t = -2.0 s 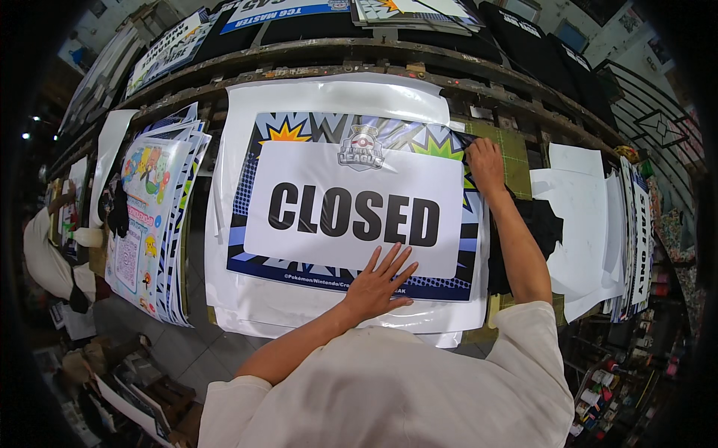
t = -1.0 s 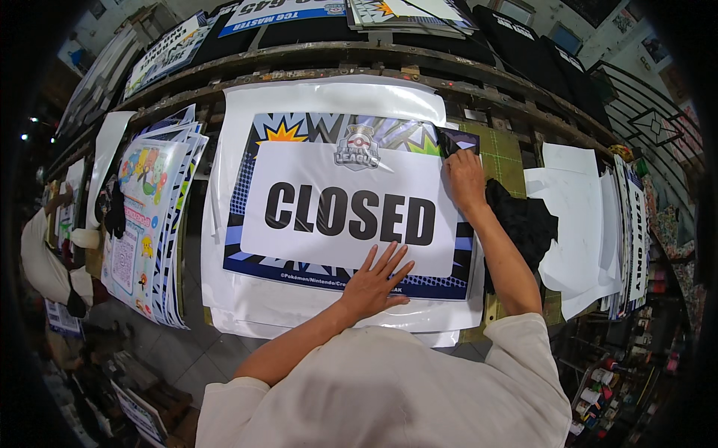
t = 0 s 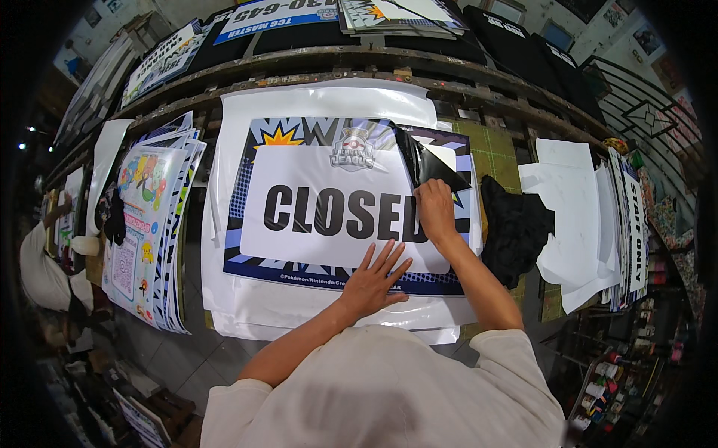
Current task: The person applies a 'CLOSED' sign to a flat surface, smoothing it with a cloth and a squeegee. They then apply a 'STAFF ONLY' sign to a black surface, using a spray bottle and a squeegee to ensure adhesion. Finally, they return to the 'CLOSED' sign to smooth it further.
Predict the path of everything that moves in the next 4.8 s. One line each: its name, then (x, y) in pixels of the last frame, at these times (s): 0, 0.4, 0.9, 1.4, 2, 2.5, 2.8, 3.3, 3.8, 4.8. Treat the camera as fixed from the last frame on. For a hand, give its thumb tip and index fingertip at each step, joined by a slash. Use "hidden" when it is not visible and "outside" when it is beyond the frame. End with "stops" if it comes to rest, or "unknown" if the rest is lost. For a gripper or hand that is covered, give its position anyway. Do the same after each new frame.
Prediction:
CLOSED vinyl sign with black back: (348, 208) (351, 210) (344, 216) (347, 235) (357, 274) (356, 287) (349, 292) (346, 306) (345, 299) (339, 292)
left hand: (408, 299)/(411, 259) (411, 295)/(412, 256) (409, 294)/(412, 255) (407, 297)/(407, 264) (386, 289)/(386, 262) (353, 287)/(347, 264) (355, 288)/(349, 265) (358, 292)/(354, 269) (355, 299)/(353, 277) (278, 369)/(269, 369)
right hand: (419, 194)/(420, 195) (438, 241)/(439, 237) (472, 254)/(475, 253) (479, 292)/(481, 293) (500, 330)/(503, 336) (502, 340)/(504, 347) (488, 359)/(491, 364) (491, 377)/(494, 384) (474, 374)/(477, 378) (397, 368)/(408, 370)

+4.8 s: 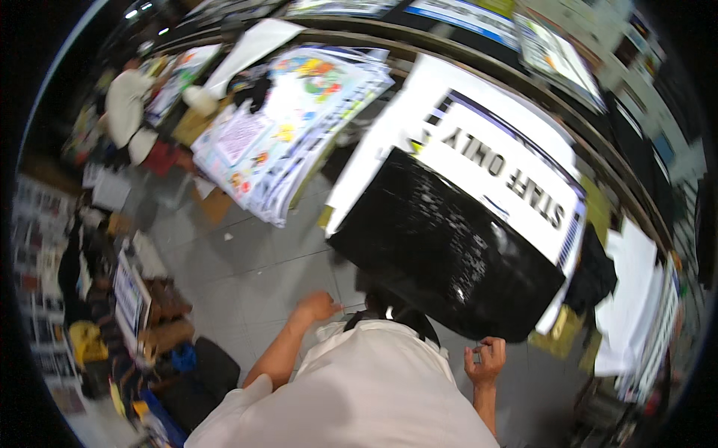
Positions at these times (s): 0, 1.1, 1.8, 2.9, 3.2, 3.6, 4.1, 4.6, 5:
spray bottle with green nozzle: (199, 100) (215, 96) (364, 134) (559, 253) (587, 276) (607, 278) (604, 242) (602, 245) (595, 214)
left hand: (341, 306)/(328, 303) (197, 85)/(194, 82) (374, 146)/(353, 125) (393, 324)/(384, 307) (401, 330)/(391, 317) (406, 335)/(392, 324) (408, 349)/(395, 340) (421, 343)/(408, 335) (397, 350)/(385, 344)
right hand: (471, 344)/(478, 350) (265, 146)/(267, 118) (338, 165)/(404, 110) (536, 205)/(543, 225) (565, 241)/(571, 248) (596, 234)/(597, 252) (595, 195)/(601, 211) (592, 197)/(599, 206) (578, 163)/(585, 179)

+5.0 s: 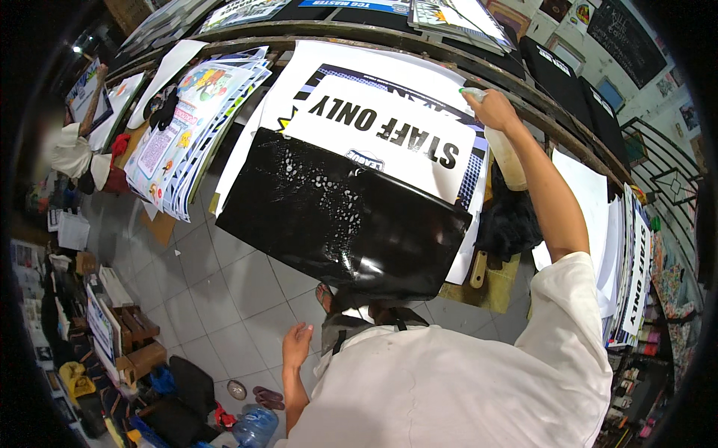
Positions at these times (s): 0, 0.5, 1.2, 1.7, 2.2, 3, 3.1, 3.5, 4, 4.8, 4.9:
spray bottle with green nozzle: (503, 148) (507, 207) (474, 318) (452, 206) (364, 143) (457, 117) (481, 136) (527, 234) (526, 214) (411, 123) (389, 126)
left hand: (311, 328)/(304, 324) (324, 326)/(317, 323) (300, 301)/(299, 299) (267, 305)/(267, 304) (239, 316)/(243, 318) (252, 314)/(255, 317) (261, 314)/(264, 317) (277, 305)/(278, 309) (281, 323)/(281, 327) (263, 326)/(263, 328) (260, 303)/(262, 302)
right hand: (459, 96)/(479, 112) (466, 159)/(477, 162) (434, 294)/(449, 296) (418, 151)/(442, 164) (327, 114)/(354, 125) (417, 74)/(441, 92) (439, 89)/(462, 109) (485, 194)/(504, 202) (476, 180)/(494, 184) (359, 95)/(381, 102) (342, 103)/(364, 110)

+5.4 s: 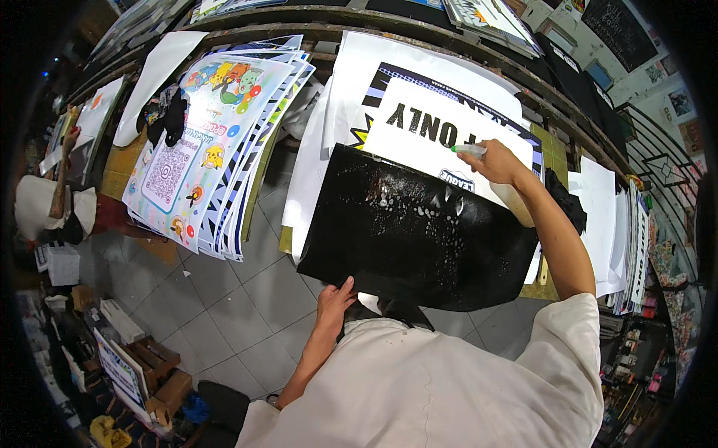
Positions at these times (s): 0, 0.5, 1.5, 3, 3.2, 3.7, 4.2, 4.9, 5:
CLOSED vinyl sign with black back: (413, 230) (418, 237) (427, 243) (448, 214) (430, 220) (425, 238) (422, 236) (451, 162) (449, 160)
spray bottle with green nozzle: (507, 193) (484, 185) (572, 247) (145, 157) (151, 164) stops
left hand: (350, 277)/(350, 283) (360, 302)/(360, 307) (331, 277)/(334, 281) (358, 275)/(364, 272) (352, 295)/(359, 274) (319, 252)/(347, 259) (288, 219)/(325, 238) (390, 26)/(397, 57) (390, 26)/(396, 55)
right hand: (459, 156)/(474, 160) (436, 161)/(453, 156) (540, 216)/(550, 216) (137, 172)/(137, 125) (201, 227)/(200, 184) (454, 322)/(448, 311) (502, 319)/(499, 315) (596, 169)/(587, 167) (589, 157)/(581, 157)

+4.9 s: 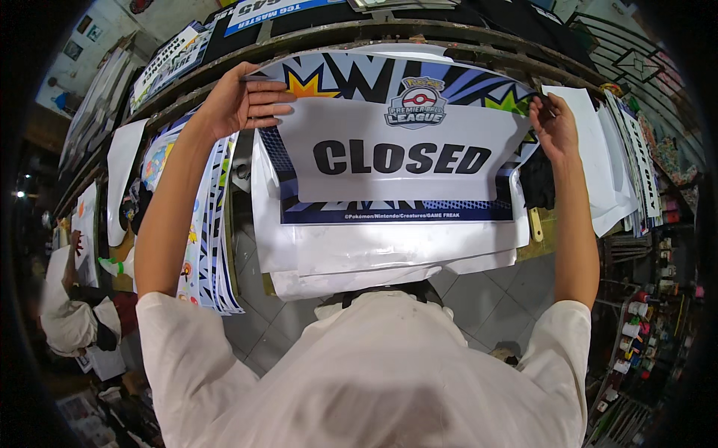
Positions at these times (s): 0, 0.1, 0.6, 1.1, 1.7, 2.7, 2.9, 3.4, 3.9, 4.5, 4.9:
CLOSED vinyl sign with black back: (399, 151) (398, 148) (395, 150) (394, 155) (394, 154) (391, 154) (391, 159) (393, 163) (392, 166) (391, 157) (392, 153)
left hand: (259, 66)/(286, 87) (264, 62)/(288, 83) (312, 83)/(310, 85) (401, 212)/(405, 181) (402, 213)/(404, 180) (398, 212)/(400, 183) (398, 214)/(400, 185) unknown
right hand: (550, 95)/(540, 97) (538, 85)/(529, 88) (489, 89)/(486, 92) (424, 204)/(411, 187) (419, 177)/(411, 155) (418, 105)/(421, 92) (389, 79)/(393, 74) (377, 74)/(387, 74) (376, 78)/(385, 76) (374, 91)/(371, 74) (399, 211)/(387, 165)

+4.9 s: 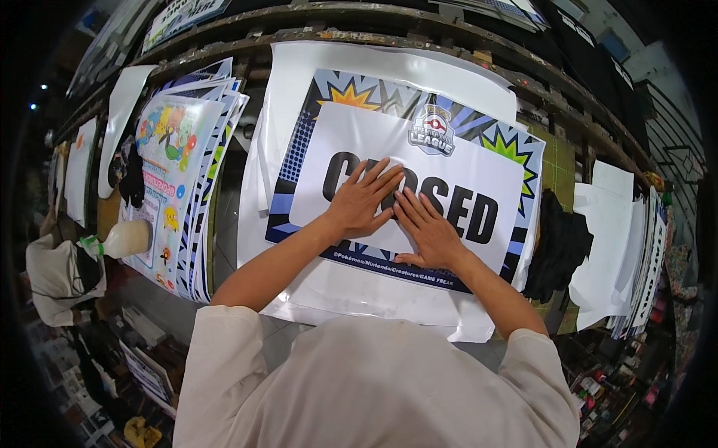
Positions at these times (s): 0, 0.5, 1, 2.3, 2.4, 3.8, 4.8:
scraper with pale wooden handle: (526, 309) (526, 309) (526, 309) (526, 309) (526, 309) (526, 309) (514, 321)
black cloth: (558, 244) (558, 244) (558, 244) (558, 244) (558, 244) (553, 247) (561, 271)
left hand: (392, 207)/(400, 172) (360, 170)/(369, 137) (295, 121)/(293, 91) (381, 255)/(358, 213) (376, 251)/(351, 210) (395, 272)/(389, 231) (418, 247)/(425, 238)
right hand: (394, 260)/(399, 204) (391, 258)/(397, 203) (388, 253)/(394, 199) (401, 231)/(401, 194) (401, 232)/(401, 194) (576, 247)/(582, 251) (494, 345)/(516, 334)

